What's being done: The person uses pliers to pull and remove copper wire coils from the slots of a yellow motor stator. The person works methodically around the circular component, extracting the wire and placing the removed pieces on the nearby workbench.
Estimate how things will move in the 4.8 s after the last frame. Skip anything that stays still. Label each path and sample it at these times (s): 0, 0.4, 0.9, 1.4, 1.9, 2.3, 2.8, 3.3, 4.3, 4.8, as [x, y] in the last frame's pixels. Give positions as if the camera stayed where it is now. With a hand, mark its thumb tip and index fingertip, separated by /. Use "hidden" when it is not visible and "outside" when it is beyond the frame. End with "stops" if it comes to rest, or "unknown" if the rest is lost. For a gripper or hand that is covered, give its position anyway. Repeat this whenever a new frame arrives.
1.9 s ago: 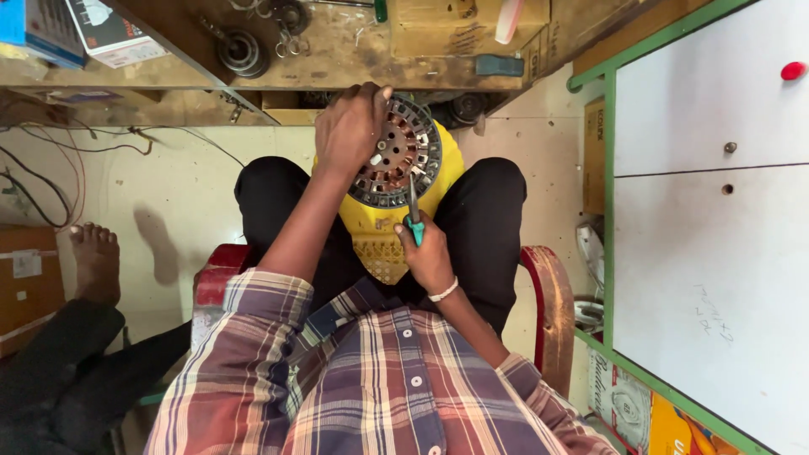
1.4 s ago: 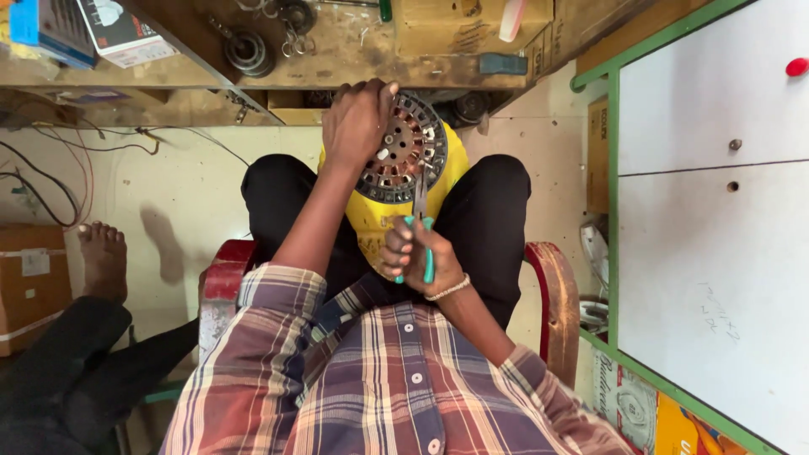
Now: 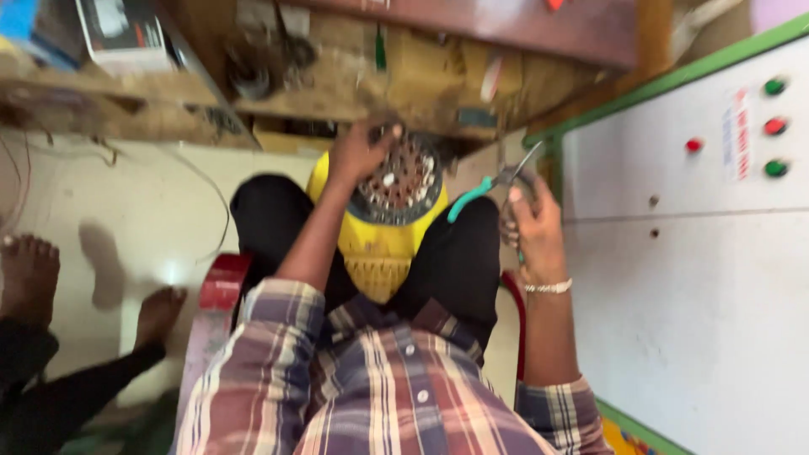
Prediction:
teal-handled needle-nose pliers: [503, 185] [427, 241] [428, 236] [418, 238] [418, 251] [409, 250] [414, 264] [409, 249] [422, 254] [454, 217]
small copper wire coil: hidden hidden hidden hidden hidden [397, 217] [409, 216] [406, 212] [417, 204] [454, 173]
left hand: [399, 134]/[390, 119] [378, 131]/[371, 122] [382, 120]/[375, 118] [397, 143]/[389, 124] [405, 149]/[393, 126] [411, 151]/[397, 126] [412, 148]/[398, 126] [411, 147]/[396, 125] [410, 141]/[397, 121] [409, 147]/[395, 132]
right hand: [512, 193]/[508, 173] [435, 248]/[435, 232] [429, 239]/[431, 224] [419, 248]/[421, 230] [398, 258]/[426, 225] [397, 258]/[401, 259] [407, 267]/[399, 279] [393, 254]/[399, 248] [422, 256]/[415, 266] [440, 222]/[446, 215]

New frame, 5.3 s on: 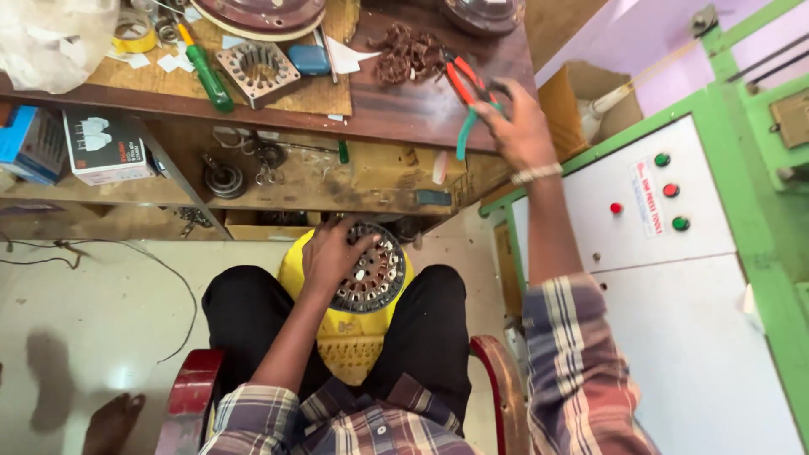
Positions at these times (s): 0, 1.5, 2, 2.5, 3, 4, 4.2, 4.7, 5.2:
teal-handled needle-nose pliers: [480, 111] [520, 133] stops
black numbered ring holder: [365, 270] [369, 270] [363, 279] [363, 270] [380, 258] [382, 278] stops
left hand: [377, 237]/[360, 217] [352, 218]/[348, 218] [268, 246]/[303, 240] [324, 289]/[336, 291] [302, 281]/[335, 285] [375, 310]/[352, 270] [376, 299]/[361, 269] [367, 264]/[366, 267] [348, 283]/[346, 282]
right hand: [479, 105]/[495, 89] [437, 106]/[423, 89] [432, 303]/[431, 276] [361, 318]/[328, 255] [377, 308]/[370, 244] [375, 295]/[393, 244] [397, 290]/[400, 273] [385, 283]/[389, 270] [381, 290]/[381, 271]

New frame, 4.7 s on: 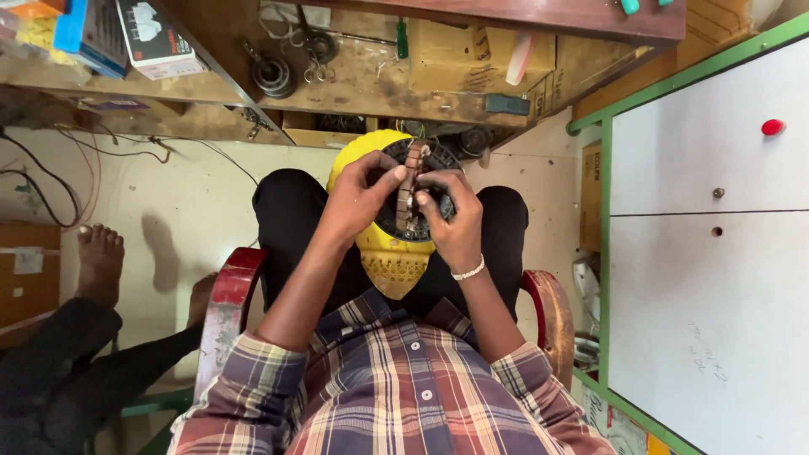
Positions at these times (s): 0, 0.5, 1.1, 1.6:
left hand: [403, 172]/[402, 176] [382, 192]/[382, 191] [409, 222]/[388, 185] [406, 213]/[389, 173]
right hand: [418, 194]/[425, 180] [415, 201]/[417, 181] [404, 202]/[413, 189] [425, 217]/[410, 188]

